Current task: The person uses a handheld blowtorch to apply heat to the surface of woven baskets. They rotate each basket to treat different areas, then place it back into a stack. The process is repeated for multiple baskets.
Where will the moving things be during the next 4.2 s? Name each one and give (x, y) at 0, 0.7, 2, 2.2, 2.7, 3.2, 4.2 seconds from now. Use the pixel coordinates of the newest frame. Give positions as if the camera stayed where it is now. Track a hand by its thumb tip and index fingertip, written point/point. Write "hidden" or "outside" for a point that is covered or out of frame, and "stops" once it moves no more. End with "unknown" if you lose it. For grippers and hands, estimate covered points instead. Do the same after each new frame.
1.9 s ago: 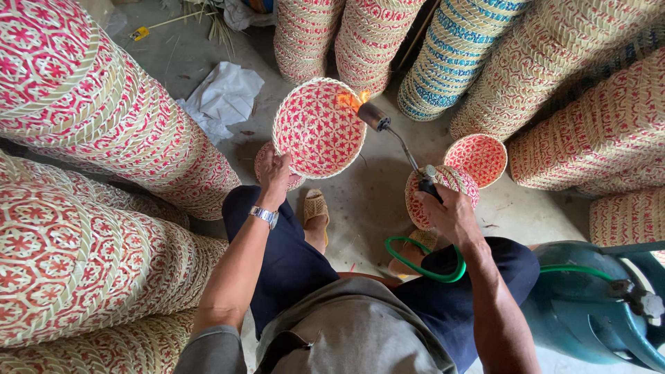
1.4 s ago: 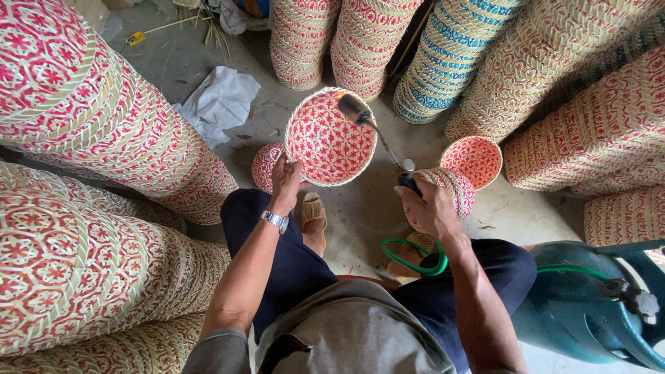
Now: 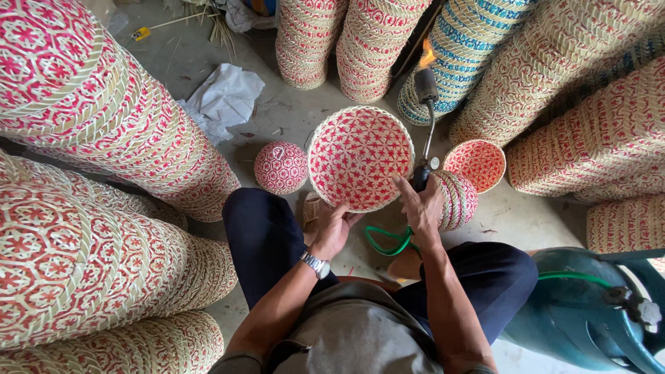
gas blowtorch with green hose: (427, 151) (412, 154) (378, 171) (367, 184) (392, 174) (429, 169) (406, 184)
red patterned woven dome basket with loop: (361, 158) (373, 216) (332, 134) (329, 135) (340, 148) (351, 169) (321, 133)
left hand: (349, 201)/(343, 188) (358, 177)/(361, 159) (312, 170)/(297, 154) (311, 169)/(297, 155) (308, 172)/(298, 156) (306, 164)/(305, 167) (319, 182)/(320, 180)
right hand: (397, 179)/(412, 186) (409, 194)/(420, 185) (382, 198)/(394, 196) (376, 212)/(387, 208) (400, 208)/(406, 202) (422, 201)/(432, 203) (425, 212)/(432, 211)

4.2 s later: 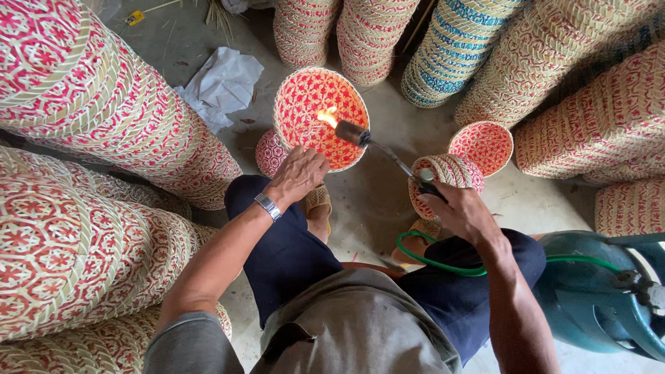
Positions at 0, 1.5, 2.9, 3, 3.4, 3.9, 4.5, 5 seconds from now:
gas blowtorch with green hose: (407, 169) (413, 163) (442, 140) (439, 140) (428, 134) (431, 132) (420, 151) (431, 150)
red patterned woven dome basket with loop: (321, 119) (307, 117) (265, 107) (265, 116) (276, 149) stops
red patterned woven dome basket with loop: (427, 187) (427, 187) (427, 187) (427, 187) (427, 187) (427, 187) (419, 183) (366, 177)
red patterned woven bowl basket: (446, 184) (446, 184) (446, 184) (446, 184) (446, 184) (446, 184) (436, 181) (387, 170)
nested red patterned woven baskets: (465, 179) (465, 179) (465, 179) (465, 179) (465, 179) (465, 179) (449, 191) (399, 181)
left hand: (319, 169)/(320, 167) (276, 130)/(286, 121) (234, 136)/(243, 121) (239, 144)/(249, 134) (290, 175)/(286, 175) (362, 197)/(355, 193) (434, 186)/(423, 183) (380, 180)/(378, 184)
right hand: (427, 197)/(434, 196) (434, 195)/(439, 211) (451, 170)/(448, 185) (448, 169)/(445, 185) (435, 160)/(432, 173) (433, 165)/(435, 173) (423, 180)/(426, 184) (433, 183)/(437, 187)

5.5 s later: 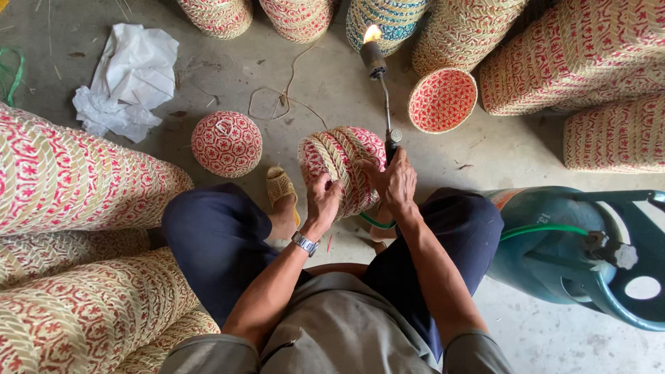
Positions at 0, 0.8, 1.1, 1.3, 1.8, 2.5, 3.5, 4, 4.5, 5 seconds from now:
gas blowtorch with green hose: (389, 121) (375, 123) (385, 122) (403, 128) (381, 161) (376, 168) (368, 172) (372, 172) (375, 155) (372, 171)
red patterned woven dome basket with loop: (322, 171) (321, 174) (327, 178) (295, 144) (253, 143) (230, 113) (223, 94) (222, 108) (245, 144) (234, 135)
red patterned woven bowl basket: (343, 169) (345, 170) (317, 168) stops
nested red patterned woven baskets: (366, 156) (388, 202) stops
left hand: (339, 183)/(331, 176) (340, 180)/(342, 179) (333, 183)/(329, 187) (285, 166)/(283, 150) (204, 130)/(212, 140) (156, 131)/(177, 114) (164, 127)/(181, 106) (150, 121)/(170, 116) (203, 132)/(210, 146) (186, 139)/(201, 143)
right hand: (360, 163)/(394, 157) (349, 172)/(380, 162) (368, 157)/(393, 148) (396, 159)/(404, 164) (404, 199)/(410, 194) (400, 202)/(408, 208) (387, 207)/(396, 210) (398, 202)/(402, 210) (394, 187)/(400, 189) (396, 199)/(399, 199)

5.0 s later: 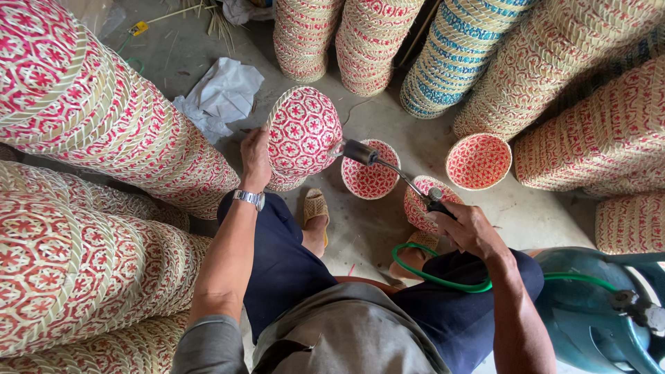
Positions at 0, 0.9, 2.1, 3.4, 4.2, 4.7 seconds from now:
gas blowtorch with green hose: (416, 188) (400, 175) (431, 170) (413, 180) (417, 144) (425, 131)
red patterned woven dome basket with loop: (303, 133) (323, 144) (307, 125) (311, 126) (318, 125) (356, 149)
left hand: (264, 128)/(273, 135) (303, 145)/(307, 140) (264, 127)/(274, 126) (294, 138)/(299, 133) (322, 183)/(330, 171) (372, 210)/(378, 193)
right hand: (435, 216)/(436, 219) (411, 201)/(416, 197) (449, 199)/(454, 216) (432, 207)/(436, 214) (425, 172)/(430, 169) (401, 169)/(419, 175)

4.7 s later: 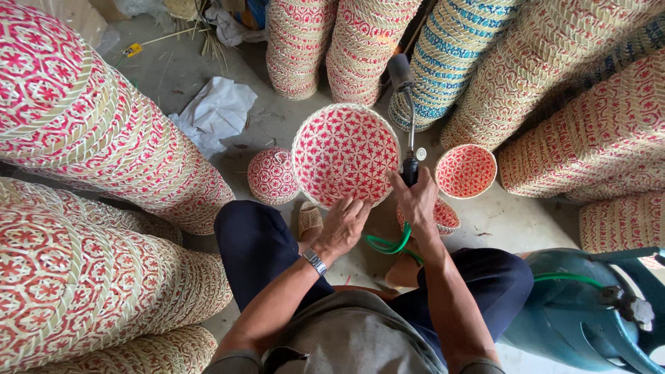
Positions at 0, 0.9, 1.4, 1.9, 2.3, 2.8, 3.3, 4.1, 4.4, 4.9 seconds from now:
gas blowtorch with green hose: (412, 138) (398, 173) (371, 187) (364, 197) (353, 181) (396, 185) (395, 173) (410, 174) (380, 177) (425, 155)
red patterned woven dome basket with loop: (346, 158) (350, 167) (317, 136) (307, 130) (317, 134) (299, 129) (315, 140) (322, 148) (334, 152) (342, 164)
left hand: (364, 216)/(369, 200) (310, 183)/(314, 175) (296, 176)/(289, 159) (295, 173)/(282, 158) (308, 181)/(292, 166) (295, 176)/(276, 159) (304, 182)/(289, 165) (286, 166)/(289, 156) (295, 167)/(299, 162) (302, 178)/(308, 180)
right hand: (390, 176)/(408, 181) (414, 207)/(420, 201) (384, 220)/(392, 209) (378, 223)/(386, 214) (366, 210)/(375, 203) (402, 224)/(408, 224) (403, 201)/(407, 195) (418, 204)/(422, 219) (391, 207)/(395, 211) (411, 185)/(420, 191)

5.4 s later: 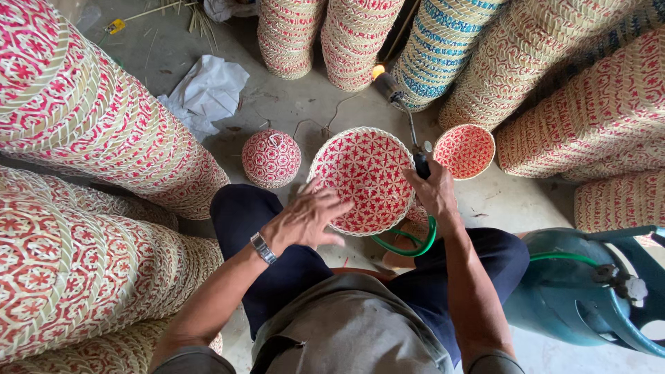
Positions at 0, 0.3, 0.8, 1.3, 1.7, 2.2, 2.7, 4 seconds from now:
gas blowtorch with green hose: (415, 138) (425, 137) (408, 168) (425, 169) (405, 170) (426, 154) (432, 150) (446, 143)
red patterned woven dome basket with loop: (363, 181) (334, 162) (313, 137) (297, 136) (289, 108) (257, 101) (271, 134) (264, 158)
red patterned woven bowl basket: (348, 169) (348, 169) (348, 169) (348, 169) (348, 169) (348, 169) (348, 169) (358, 155)
left hand: (338, 243)/(344, 207) (323, 202)/(321, 197) (304, 147)/(301, 134) (238, 132)/(245, 128) (253, 125)/(257, 113) (214, 114)/(220, 106) (237, 150)/(242, 143) (337, 156)/(335, 143)
right hand: (407, 171)/(413, 174) (426, 159)/(423, 176) (427, 201)/(430, 207) (447, 198)/(452, 216) (426, 205)/(431, 219) (438, 186)/(436, 200) (443, 184)/(441, 196) (444, 173)/(442, 184)

